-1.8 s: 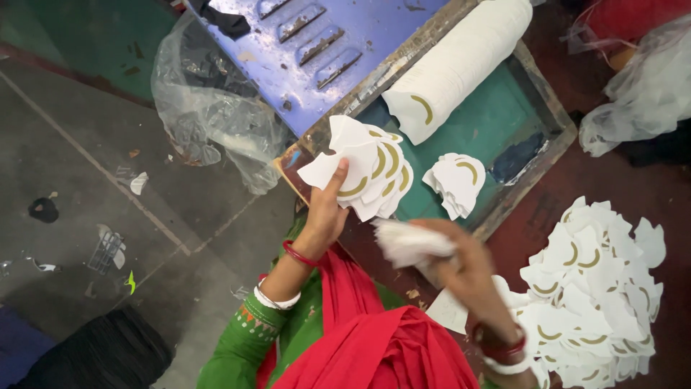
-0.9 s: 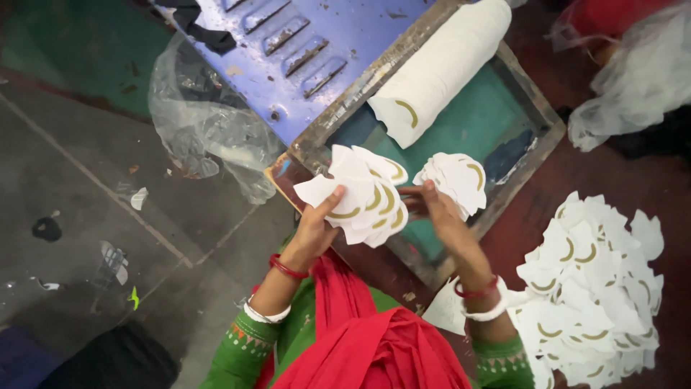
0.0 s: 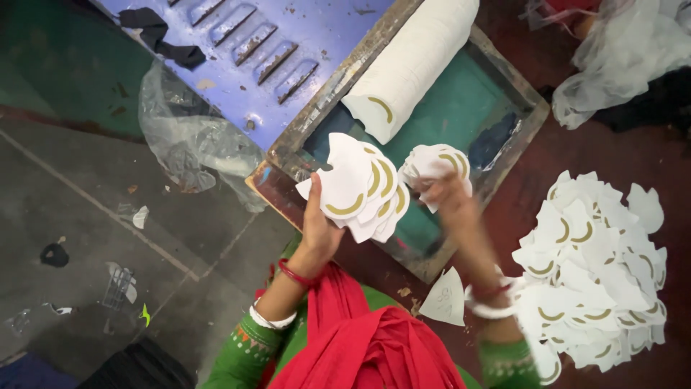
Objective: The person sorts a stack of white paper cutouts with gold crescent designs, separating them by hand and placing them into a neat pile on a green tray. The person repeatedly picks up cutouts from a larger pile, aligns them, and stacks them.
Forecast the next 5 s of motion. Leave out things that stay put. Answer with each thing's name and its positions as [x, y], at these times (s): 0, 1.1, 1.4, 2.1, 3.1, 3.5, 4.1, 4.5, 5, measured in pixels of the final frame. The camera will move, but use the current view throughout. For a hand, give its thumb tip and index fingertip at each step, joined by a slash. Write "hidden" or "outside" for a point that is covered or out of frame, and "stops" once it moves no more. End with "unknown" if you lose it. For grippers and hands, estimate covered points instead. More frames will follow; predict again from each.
fanned bunch of white cutouts with gold crescents: [358, 187] [368, 190] [369, 193] [380, 210] [376, 204] [372, 219] [367, 219] [384, 203] [373, 226]
left hand: [315, 176]/[351, 167] [326, 176]/[364, 174] [330, 175]/[370, 173] [340, 181]/[393, 192] [331, 172]/[383, 191] [364, 190]/[390, 200] [348, 171]/[398, 195] [334, 166]/[388, 182] [356, 183]/[395, 196]
right hand: [446, 182]/[433, 172] [382, 218]/[402, 185] [401, 226]/[397, 212] [399, 233]/[400, 225] [408, 268]/[399, 255] [396, 213]/[393, 197] [373, 221]/[366, 208] [401, 282]/[378, 256] [398, 230]/[380, 211]

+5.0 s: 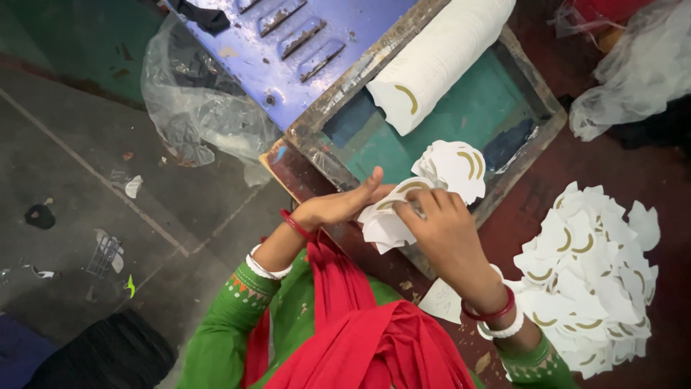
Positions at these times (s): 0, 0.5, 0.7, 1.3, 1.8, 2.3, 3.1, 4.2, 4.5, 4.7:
fanned bunch of white cutouts with gold crescents: [389, 218] [397, 214] [395, 207] [394, 218] [401, 222] [431, 209] [449, 170] hidden hidden hidden
short stack of white cutouts with gold crescents: [453, 170] [453, 170] [453, 170] [453, 170] [453, 170] [453, 170] [443, 182] [443, 181] [450, 178] [453, 178]
left hand: [377, 173]/[411, 191] [375, 174]/[407, 188] [366, 164]/[406, 184] [389, 173]/[417, 191] [390, 175]/[413, 198] [429, 210]/[429, 189] [433, 180]/[440, 119] [433, 214]/[454, 134] [432, 205]/[450, 142] [432, 193]/[450, 149]
right hand: [415, 225]/[399, 204] [424, 209]/[421, 193] [443, 207]/[441, 191] [422, 223]/[404, 198] [427, 241]/[417, 220] [439, 219]/[452, 195] [447, 183]/[461, 160] [414, 199]/[457, 158] [420, 198]/[477, 160] [426, 188]/[460, 162]

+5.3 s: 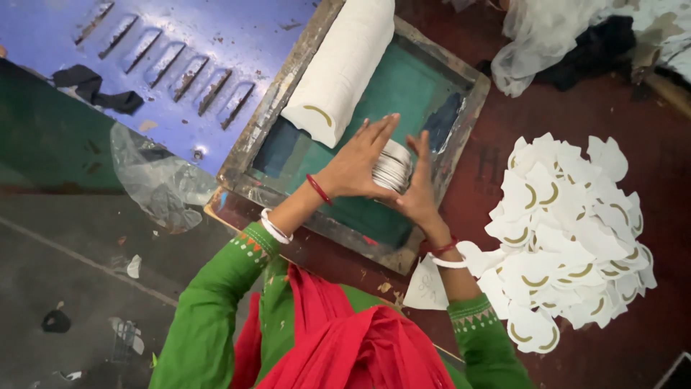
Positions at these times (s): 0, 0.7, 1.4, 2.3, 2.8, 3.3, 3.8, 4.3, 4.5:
short stack of white cutouts with gold crescents: [392, 168] [391, 176] [392, 163] [387, 169] [385, 179] [391, 173] [395, 172] [310, 138] [305, 134]
left hand: [401, 204]/[397, 119] [374, 190]/[385, 137] [383, 190]/[383, 127] [377, 192]/[380, 127] [376, 198]/[378, 157] [389, 190]/[386, 149] [375, 189]/[379, 145] [297, 163]/[297, 116] [292, 163]/[290, 107]
right hand: [369, 199]/[419, 135] [385, 187]/[402, 156] [383, 187]/[424, 140] [379, 189]/[410, 151] [379, 198]/[418, 148] [384, 190]/[403, 155] [399, 192]/[412, 158] [313, 164]/[332, 129] [316, 167]/[338, 130]

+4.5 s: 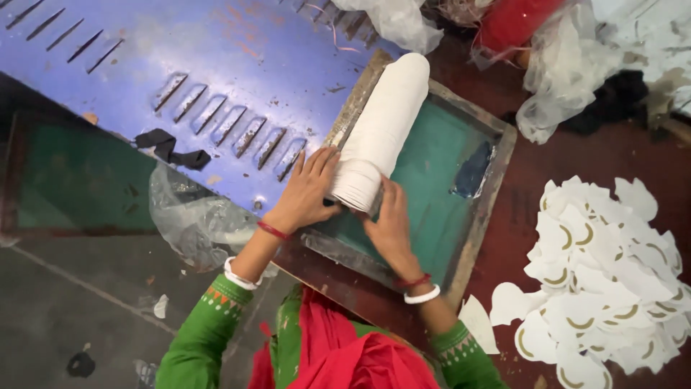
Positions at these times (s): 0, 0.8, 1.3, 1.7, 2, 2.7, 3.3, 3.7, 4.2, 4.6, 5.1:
triangular white paper with handwriting: [478, 324] [478, 324] [478, 324] [551, 329] [567, 322] [589, 322] stops
large loose bunch of white cutouts with gold crescents: hidden hidden hidden hidden hidden hidden hidden hidden [579, 311] [568, 309] [561, 312]
left hand: [338, 210]/[338, 160] [350, 216]/[346, 155] [348, 222]/[341, 162] [447, 227]/[458, 180] [526, 299]/[557, 268] [528, 316]/[528, 267] [539, 288]/[545, 262] [581, 280]/[585, 259] [549, 295]/[569, 283] [563, 310]/[544, 270] [552, 307]/[538, 288]
right hand: [358, 213]/[380, 179] [368, 213]/[398, 180] [421, 244]/[456, 212] [503, 333]/[528, 312] [502, 320]/[520, 298] [586, 352]/[609, 354] [612, 380]/[624, 380] [606, 336]/[599, 323] [638, 360]/[636, 353] [579, 326]/[607, 331] [566, 330]/[588, 332]

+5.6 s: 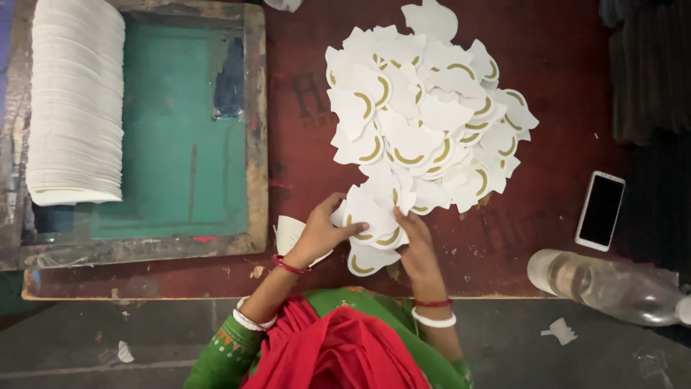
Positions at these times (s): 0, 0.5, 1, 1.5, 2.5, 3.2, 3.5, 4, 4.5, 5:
large loose bunch of white cutouts with gold crescents: [371, 216] [342, 201] [306, 197] [302, 199] [314, 203] [266, 228] [183, 236] [172, 224] [182, 208] [192, 200]
handful of white cutouts with gold crescents: [419, 146] [419, 146] [419, 146] [411, 146] [439, 212] [292, 190] hidden hidden hidden hidden
thin batch of white cutouts with gold crescents: hidden hidden hidden hidden hidden hidden hidden hidden [203, 233] [221, 223]
left hand: [364, 226]/[354, 201] [336, 210]/[337, 196] [304, 200]/[301, 189] [303, 205]/[301, 193] [309, 205]/[311, 183] [215, 230]/[264, 203] [182, 241]/[216, 210] [181, 238]/[213, 203] [168, 232]/[208, 194] [158, 242]/[198, 199]
right hand: [398, 211]/[388, 202] [355, 211]/[362, 192] [415, 183]/[437, 176] [389, 157]/[421, 145] [452, 220]/[461, 197] [259, 212]/[235, 201] [152, 203]/[119, 168] [186, 203]/[167, 163] [203, 233]/[193, 207] [230, 223]/[232, 204]

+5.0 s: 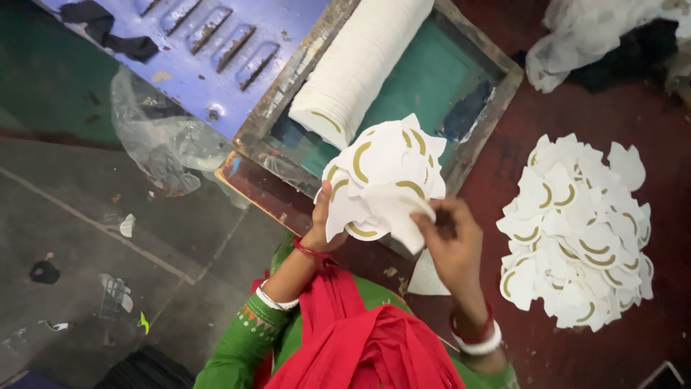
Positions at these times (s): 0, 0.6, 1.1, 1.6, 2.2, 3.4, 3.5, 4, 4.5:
large loose bunch of white cutouts with gold crescents: [383, 175] [380, 176] [379, 175] [375, 204] [361, 195] [355, 196] [355, 195] [352, 183] [351, 191]
thin batch of white cutouts with gold crescents: [397, 211] [394, 211] [405, 235] [385, 198] [462, 148] [392, 153] stops
left hand: [323, 184]/[361, 170] [336, 186]/[366, 173] [340, 176]/[368, 169] [357, 196]/[377, 197] [324, 205]/[343, 196] [341, 208]/[353, 193] [343, 210]/[353, 191] [326, 199]/[344, 192] [326, 200]/[343, 192]
right hand: [411, 218]/[421, 204] [408, 211]/[424, 198] [430, 228]/[427, 210] [400, 200]/[386, 162] [477, 158]/[483, 134] [371, 180]/[399, 152] [370, 179]/[393, 150] [385, 214]/[386, 197] [375, 241]/[353, 230]

